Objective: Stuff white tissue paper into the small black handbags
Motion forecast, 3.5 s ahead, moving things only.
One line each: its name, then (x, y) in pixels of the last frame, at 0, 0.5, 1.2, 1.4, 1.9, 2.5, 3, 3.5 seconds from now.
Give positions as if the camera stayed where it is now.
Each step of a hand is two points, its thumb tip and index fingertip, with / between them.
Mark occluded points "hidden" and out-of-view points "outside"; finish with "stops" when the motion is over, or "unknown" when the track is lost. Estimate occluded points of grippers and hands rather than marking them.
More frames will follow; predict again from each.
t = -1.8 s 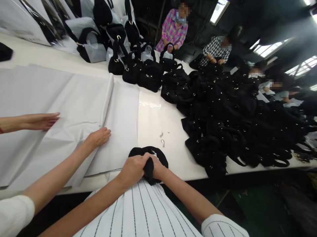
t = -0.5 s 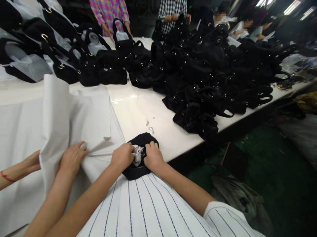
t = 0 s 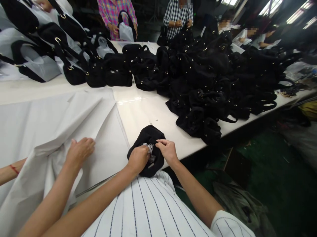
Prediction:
small black handbag: (148, 151) (150, 146) (151, 144) (152, 145) (153, 142) (150, 140) (151, 146) (145, 142)
crumpled white tissue paper wad: (149, 151) (150, 147) (151, 142) (148, 144) (151, 134) (148, 137) (149, 142) (144, 139)
left hand: (146, 153)/(147, 155) (153, 141)/(155, 143) (140, 137)/(142, 137) (142, 138)/(141, 140) (144, 133)/(146, 132) (146, 130)/(145, 129) (143, 138)/(144, 130) (140, 129)/(140, 129)
right hand: (157, 144)/(154, 142) (163, 139)/(162, 137) (161, 136)/(160, 129) (153, 144)/(149, 146) (152, 146)/(147, 141) (152, 145)/(147, 143) (158, 140)/(153, 134) (151, 140)/(150, 139)

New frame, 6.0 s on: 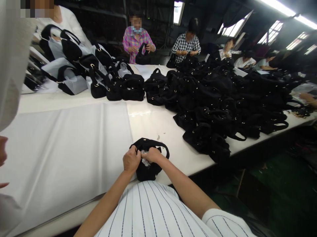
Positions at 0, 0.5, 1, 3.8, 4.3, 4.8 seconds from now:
small black handbag: (147, 159) (148, 160) (149, 158) (155, 159) (159, 153) (156, 156)
crumpled white tissue paper wad: (145, 159) (146, 159) (148, 159) hidden (159, 153) hidden
left hand: (138, 151)/(137, 152) (137, 152)/(136, 153) (140, 152)/(140, 155) (140, 162)/(140, 161) (155, 151)/(150, 145) (152, 163)/(155, 160)
right hand: (143, 156)/(147, 156) (144, 156)/(144, 154) (146, 153)/(144, 155) (157, 158)/(155, 160) (162, 158)/(162, 159) (155, 157)/(153, 155)

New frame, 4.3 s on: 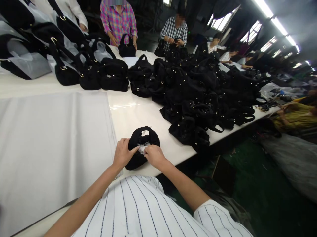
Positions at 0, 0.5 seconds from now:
left hand: (138, 146)/(132, 141) (135, 159)/(138, 157)
right hand: (146, 154)/(146, 154) (139, 152)/(137, 150)

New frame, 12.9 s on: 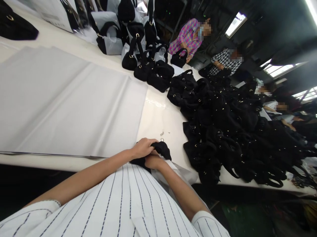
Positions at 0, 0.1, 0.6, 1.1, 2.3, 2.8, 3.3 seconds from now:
small black handbag: (150, 155) (149, 154) (147, 156) (145, 155) (151, 151) (150, 157) (149, 163)
white tissue paper sheet: (176, 173) (178, 173) (179, 175) (182, 180) (161, 113) (144, 119) (152, 119)
left hand: (153, 147)/(161, 145) (154, 146)/(158, 142) (145, 145)/(147, 143) (140, 146)/(140, 146) (148, 134)/(148, 130) unknown
right hand: (147, 160)/(142, 160) (149, 160)/(145, 162) (147, 163)/(141, 158) (158, 173)/(151, 170) (158, 145)/(156, 138) (168, 130)/(161, 127) (161, 131)/(164, 125)

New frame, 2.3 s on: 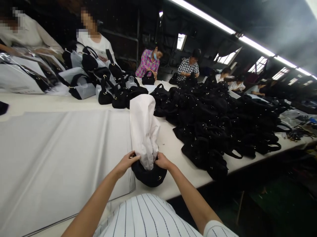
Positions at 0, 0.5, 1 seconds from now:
small black handbag: (149, 171) (150, 178) (151, 185)
white tissue paper sheet: (145, 132) (131, 144) (138, 140)
right hand: (154, 162)/(150, 156) (155, 144)/(150, 144) (150, 148)/(151, 141)

